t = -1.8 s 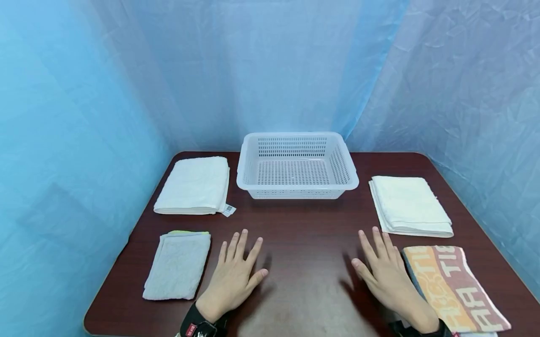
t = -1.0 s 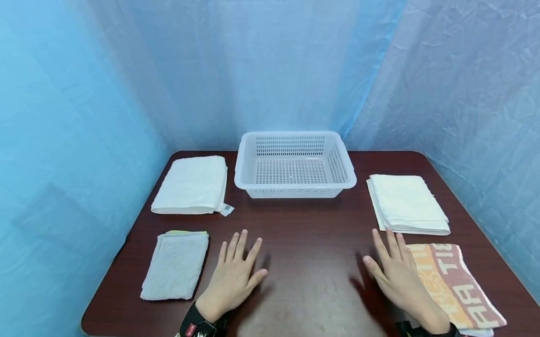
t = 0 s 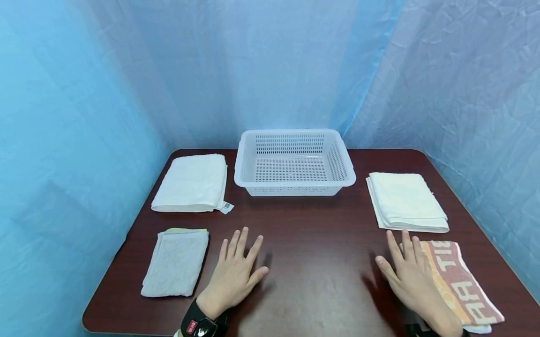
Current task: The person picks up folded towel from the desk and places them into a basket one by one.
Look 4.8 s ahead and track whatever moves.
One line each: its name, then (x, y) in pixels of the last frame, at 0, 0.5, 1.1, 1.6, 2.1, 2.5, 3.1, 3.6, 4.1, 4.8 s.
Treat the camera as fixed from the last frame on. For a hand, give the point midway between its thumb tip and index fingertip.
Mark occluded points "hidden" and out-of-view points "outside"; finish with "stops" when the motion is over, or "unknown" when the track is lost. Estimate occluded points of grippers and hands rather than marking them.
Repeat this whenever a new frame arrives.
right hand: (385, 242) (395, 244) (405, 243) (417, 245) (428, 244) (434, 245) (447, 250) (455, 257) (459, 259) (458, 265)

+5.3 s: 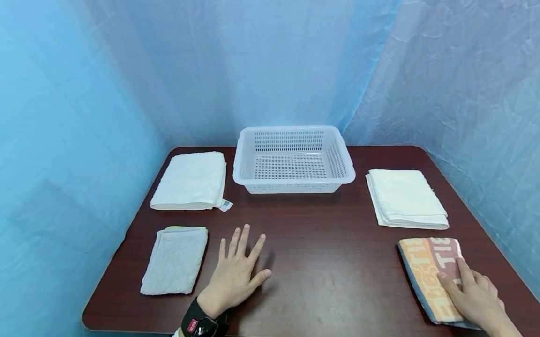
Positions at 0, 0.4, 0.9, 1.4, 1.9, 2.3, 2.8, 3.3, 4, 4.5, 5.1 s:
orange and pink lettered towel: (444, 280) (442, 280) (440, 280) (434, 281) (428, 280) (425, 280) (419, 279) (414, 278) (402, 274) (393, 273) (391, 273)
right hand: (453, 263) (452, 264) (447, 264) (442, 265) (436, 265) (432, 265) (425, 264) (421, 264) (410, 260) (402, 260) (399, 259)

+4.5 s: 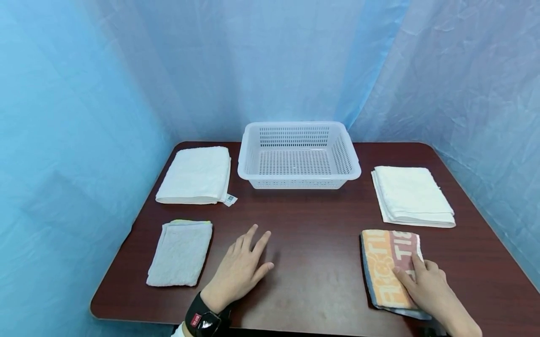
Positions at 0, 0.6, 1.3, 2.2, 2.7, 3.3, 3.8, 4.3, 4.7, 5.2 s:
orange and pink lettered towel: (397, 271) (395, 270) (385, 269) (376, 267) (373, 266) (365, 264) (356, 263) (355, 263) (352, 263) (350, 263)
right hand: (406, 258) (403, 257) (393, 256) (385, 255) (381, 254) (374, 253) (365, 252) stops

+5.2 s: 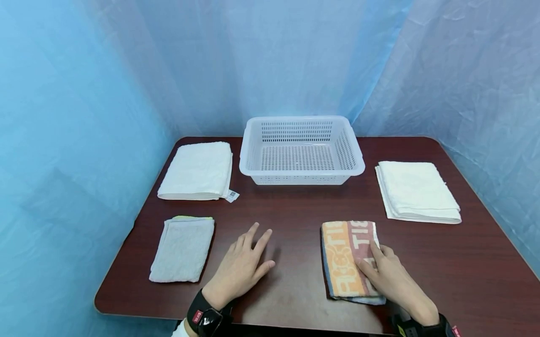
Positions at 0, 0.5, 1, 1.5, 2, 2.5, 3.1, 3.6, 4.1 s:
orange and pink lettered towel: (353, 260) (346, 260) (343, 260) (341, 261) (337, 261) (333, 261) (329, 261) (327, 261) (325, 261)
left hand: (274, 245) (275, 244) (276, 245) (276, 244) (276, 245) (277, 245) (278, 246) (283, 248) (286, 250)
right hand: (364, 248) (358, 248) (356, 248) (354, 248) (350, 248) (346, 249) (345, 250) (341, 251) (340, 252)

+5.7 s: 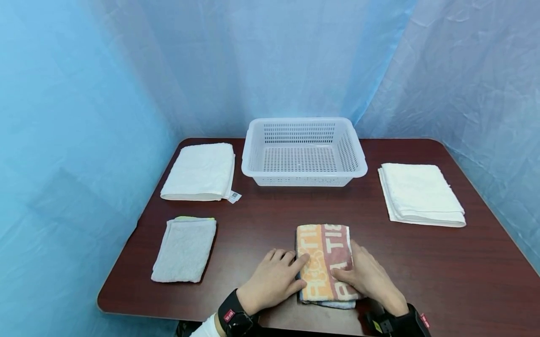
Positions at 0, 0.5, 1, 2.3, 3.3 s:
orange and pink lettered towel: (326, 264) (324, 264) (324, 263) (326, 216) (317, 167)
left hand: (309, 268) (310, 270) (310, 271) (308, 223) (301, 171)
right hand: (340, 254) (340, 257) (338, 254) (346, 203) (333, 160)

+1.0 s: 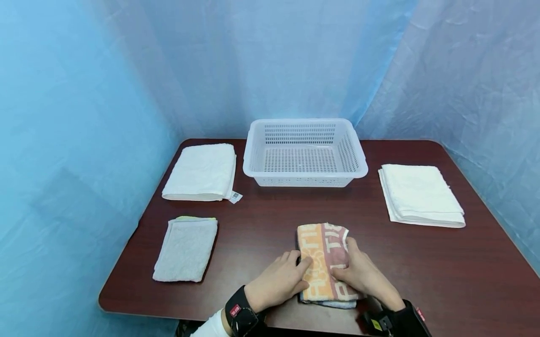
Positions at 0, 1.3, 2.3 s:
orange and pink lettered towel: (325, 263) (327, 215) (318, 167)
left hand: (311, 271) (309, 223) (302, 172)
right hand: (339, 254) (347, 203) (334, 161)

